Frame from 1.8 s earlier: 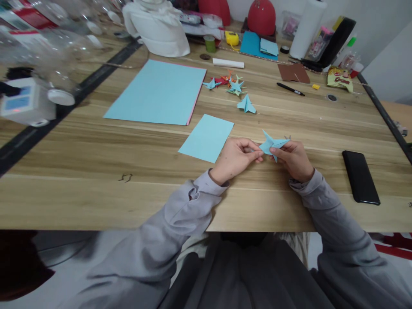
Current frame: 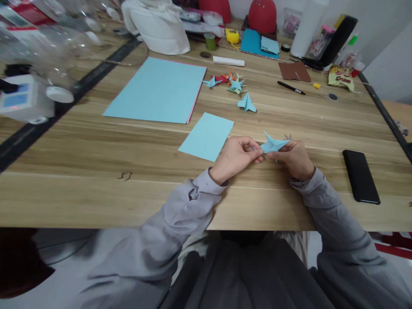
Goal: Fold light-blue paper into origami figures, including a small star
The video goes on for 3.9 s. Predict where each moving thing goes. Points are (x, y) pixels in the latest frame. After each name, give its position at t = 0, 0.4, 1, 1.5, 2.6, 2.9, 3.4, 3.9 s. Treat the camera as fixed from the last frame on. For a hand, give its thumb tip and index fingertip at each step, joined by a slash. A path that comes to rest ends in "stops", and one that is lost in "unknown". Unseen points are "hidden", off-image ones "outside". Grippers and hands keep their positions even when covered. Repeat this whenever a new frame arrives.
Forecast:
left hand: (265, 152)/(261, 152) (267, 151)/(261, 152) (265, 151)/(262, 153) (265, 151)/(260, 153) (263, 152)/(262, 144) stops
right hand: (264, 156)/(269, 152) (268, 149)/(270, 150) (264, 156)/(267, 150) (265, 155)/(268, 150) (267, 154)/(270, 151) (263, 157)/(265, 152) (267, 160)/(263, 146) (264, 160)/(264, 142)

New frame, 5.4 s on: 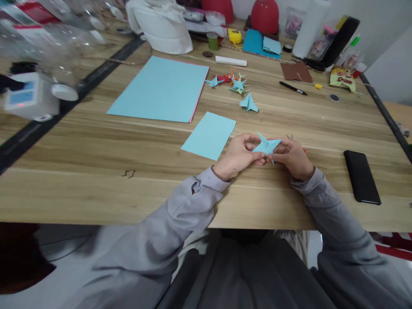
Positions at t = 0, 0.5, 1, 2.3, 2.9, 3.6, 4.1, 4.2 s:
left hand: (269, 156)/(262, 142) (268, 156)/(262, 143) (268, 151)/(266, 137) (270, 151)/(263, 146) (272, 152)/(262, 149) (268, 159)/(272, 140) (266, 146)/(265, 144) (267, 149)/(265, 144)
right hand: (264, 159)/(265, 143) (265, 159)/(266, 143) (272, 149)/(272, 142) (262, 156)/(268, 157) (262, 158)/(268, 158) (273, 158)/(274, 159) (271, 151)/(273, 148) (270, 150)/(272, 149)

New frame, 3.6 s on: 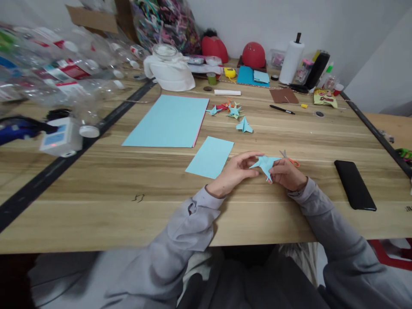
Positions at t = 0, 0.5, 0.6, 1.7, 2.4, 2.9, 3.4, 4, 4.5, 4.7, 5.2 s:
left hand: (263, 174)/(266, 157) (261, 163)/(260, 161) (262, 165)/(260, 161) (261, 165)/(260, 163) (262, 166)/(260, 163) (263, 166)/(259, 164) (263, 167)/(258, 165) (263, 167)/(258, 165) (263, 163)/(258, 163) (265, 166)/(258, 163) (264, 166)/(259, 162)
right hand: (267, 173)/(269, 174) (265, 167)/(268, 163) (265, 166)/(267, 164) (263, 167)/(266, 166) (259, 163)/(269, 167) (258, 164)/(268, 167) (258, 164)/(268, 167) (258, 164)/(268, 167) (258, 163)/(269, 166) (258, 163)/(269, 166) (259, 162)/(265, 171)

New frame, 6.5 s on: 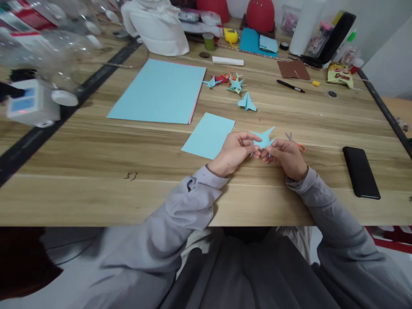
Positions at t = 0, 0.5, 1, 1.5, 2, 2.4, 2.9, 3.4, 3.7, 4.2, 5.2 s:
left hand: (264, 149)/(261, 142) (266, 149)/(262, 143) (266, 142)/(264, 139) (265, 141)/(266, 140) (266, 140)/(265, 138) (263, 144)/(262, 138) (266, 140)/(262, 139) (268, 143)/(264, 139) stops
right hand: (264, 147)/(268, 153) (260, 149)/(265, 154) (267, 144)/(271, 150) (268, 141)/(274, 137) (263, 148)/(265, 145) (263, 150)/(267, 143) (266, 147)/(268, 143) (269, 142)/(273, 141) stops

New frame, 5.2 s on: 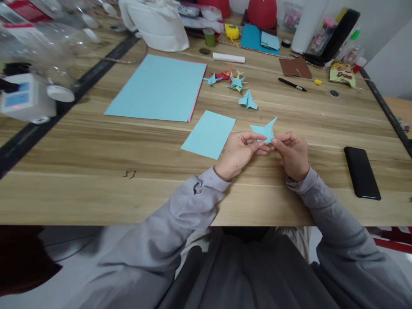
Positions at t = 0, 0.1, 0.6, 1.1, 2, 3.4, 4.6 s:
light-blue origami star: (266, 132) (266, 132) (264, 134) (264, 133) (262, 134) (263, 136) (265, 141)
left hand: (271, 141)/(266, 140) (270, 141)/(267, 139) (273, 144)/(270, 140) (271, 146)/(269, 139) (268, 143)/(266, 139) (271, 146)/(264, 143) (274, 151)/(266, 147)
right hand: (269, 139)/(276, 142) (270, 138)/(277, 142) (269, 141)/(276, 142) (268, 140)/(276, 143) (266, 142)/(269, 150) (267, 143)/(268, 151) (266, 141)/(270, 153)

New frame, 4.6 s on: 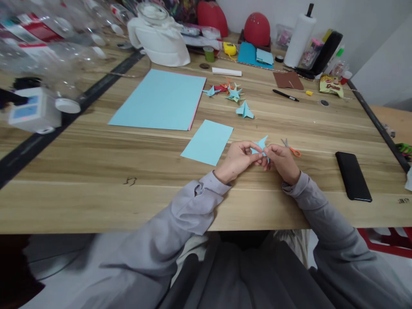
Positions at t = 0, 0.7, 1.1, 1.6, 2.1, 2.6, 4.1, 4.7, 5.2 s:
light-blue origami star: (260, 148) (255, 155) (253, 151) (255, 152) (258, 151) (266, 146) (258, 144) stops
left hand: (269, 156)/(262, 153) (265, 152)/(255, 144) (262, 145)/(253, 142) (263, 145)/(257, 143) (261, 144)/(258, 143) (261, 156)/(267, 142) (264, 149)/(258, 150) stops
right hand: (262, 148)/(265, 159) (258, 156)/(263, 160) (264, 150)/(262, 154) (263, 148)/(263, 155) (271, 140)/(263, 149) (270, 143)/(274, 150) (261, 151)/(265, 150) (259, 152)/(264, 151) (258, 154)/(264, 151)

